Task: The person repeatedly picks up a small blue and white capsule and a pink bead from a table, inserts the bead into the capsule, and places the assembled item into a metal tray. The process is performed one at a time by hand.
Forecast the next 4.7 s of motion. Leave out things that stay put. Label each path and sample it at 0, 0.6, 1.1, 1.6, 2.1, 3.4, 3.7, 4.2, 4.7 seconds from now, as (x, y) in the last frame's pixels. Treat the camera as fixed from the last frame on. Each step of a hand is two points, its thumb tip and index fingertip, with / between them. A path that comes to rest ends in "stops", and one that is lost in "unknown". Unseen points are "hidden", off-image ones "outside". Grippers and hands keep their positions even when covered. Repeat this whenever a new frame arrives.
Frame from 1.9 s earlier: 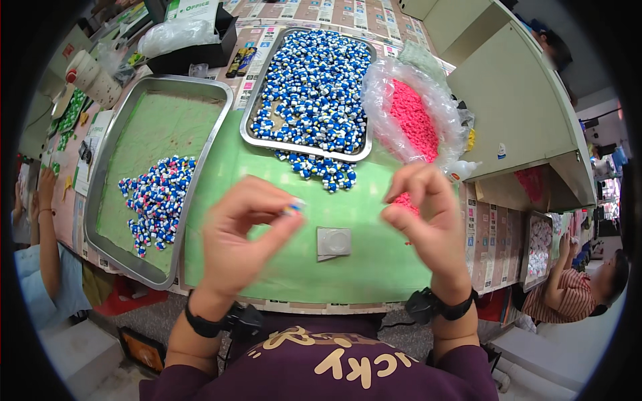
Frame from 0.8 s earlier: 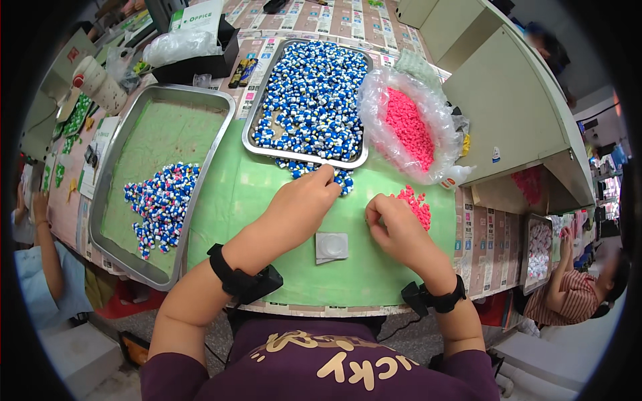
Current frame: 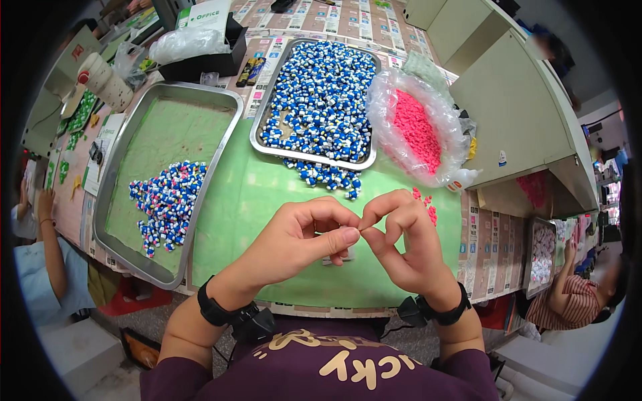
blue and white capsule: (316, 206) (289, 211) (312, 216) (344, 216) (340, 218) hidden hidden hidden hidden
small pink bead: hidden hidden (350, 242) (350, 222) hidden hidden hidden hidden hidden
left hand: (354, 235)/(356, 235) (290, 219)/(300, 201) (308, 226)/(317, 203) (340, 231)/(339, 209) (339, 234)/(338, 217) (321, 193)/(324, 179) (330, 188)/(330, 180) (332, 204)/(340, 194) (352, 242)/(360, 235)
right hand: (364, 235)/(383, 236) (364, 245)/(364, 240) (360, 242)/(375, 234) (356, 223)/(389, 218) (350, 222)/(384, 214) (388, 230)/(384, 228) (388, 232)/(381, 229) (381, 233)/(386, 233) (368, 238)/(372, 241)

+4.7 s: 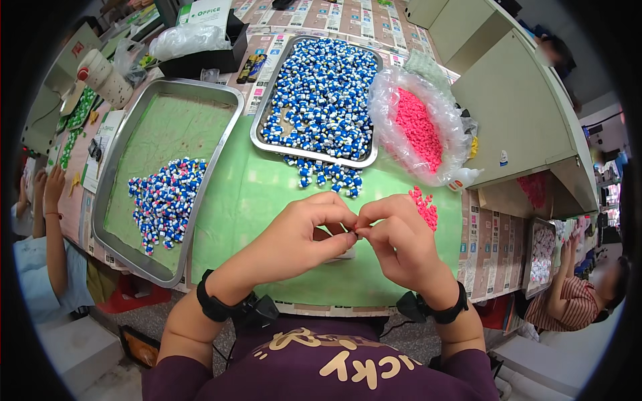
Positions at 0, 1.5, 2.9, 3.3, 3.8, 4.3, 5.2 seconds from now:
small pink bead: (355, 232) (357, 215) hidden hidden hidden hidden hidden
left hand: (353, 241)/(361, 234) (345, 223)/(345, 199) (208, 181)/(206, 170) (308, 185)/(308, 172) (362, 218)/(372, 212) (364, 224)/(366, 229) (279, 208)/(287, 189)
right hand: (368, 237)/(373, 239) (362, 216)/(387, 232) (405, 192)/(407, 190) (385, 212)/(380, 209) (379, 225)/(389, 228) (371, 231)/(386, 237) (370, 242)/(368, 240)

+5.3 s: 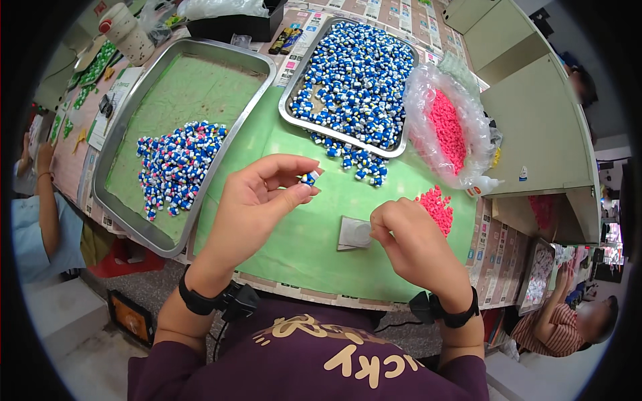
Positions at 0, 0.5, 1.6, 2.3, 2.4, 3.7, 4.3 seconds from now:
blue and white capsule: (311, 177) (375, 192) (155, 151) hidden hidden hidden hidden
left hand: (307, 187)/(316, 165) (363, 209)/(363, 179) (152, 159)/(149, 147) (333, 159)/(337, 150) (332, 159)/(335, 150) (353, 234)/(374, 218) (318, 206)/(333, 184)
right hand: (387, 236)/(387, 233) (395, 211)/(422, 222) (431, 200)/(435, 197) (420, 196)/(423, 196) (417, 198)/(419, 198) (389, 228)/(412, 222) (384, 230)/(384, 225)

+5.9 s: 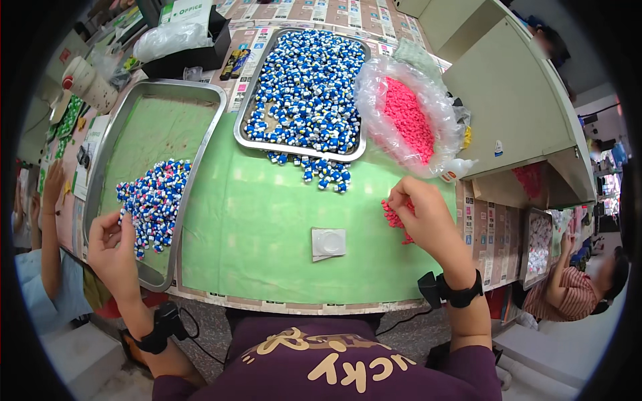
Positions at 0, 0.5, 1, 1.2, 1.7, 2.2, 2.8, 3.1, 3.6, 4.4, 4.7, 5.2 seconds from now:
blue and white capsule: hidden hidden hidden hidden hidden (279, 213) (308, 205) (324, 208) (306, 224) hidden hidden hidden
small pink bead: hidden hidden hidden hidden (348, 243) (343, 235) (338, 225) (331, 216) hidden hidden hidden hidden
left hand: (125, 217)/(119, 214) (270, 188)/(266, 177) (304, 184)/(303, 175) (312, 207)/(320, 199) (339, 242)/(345, 242) (280, 215)/(288, 197) (302, 220)/(303, 196) (319, 226)/(315, 199) (294, 234)/(287, 219) (209, 190)/(206, 173) (324, 194)/(323, 178) (290, 186)/(296, 181)
right hand: (399, 199)/(403, 197) (388, 195)/(389, 195) (381, 208)/(384, 203) (377, 210)/(379, 206) (356, 246)/(377, 250) (364, 235)/(359, 236) (347, 226)/(375, 224) (338, 216)/(371, 221) (354, 221)/(395, 203) (384, 220)/(382, 220) (374, 219)/(373, 218) (364, 220)/(364, 215)

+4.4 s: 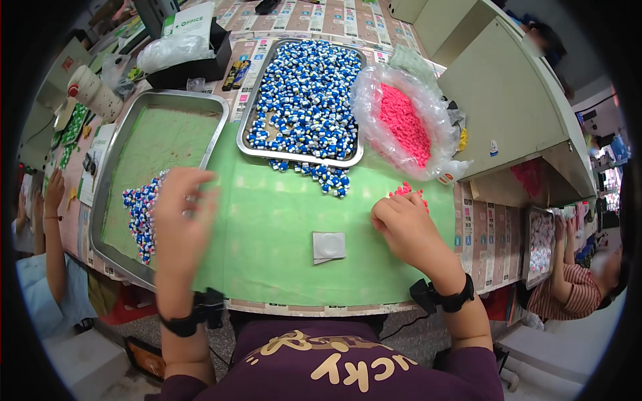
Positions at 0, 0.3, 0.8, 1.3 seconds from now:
left hand: (213, 195)/(211, 179) (325, 198)/(323, 183) (292, 192)/(296, 187) (312, 246)/(311, 243)
right hand: (383, 223)/(382, 223) (373, 223)/(373, 221) (363, 223)/(362, 218) (327, 259)/(331, 255)

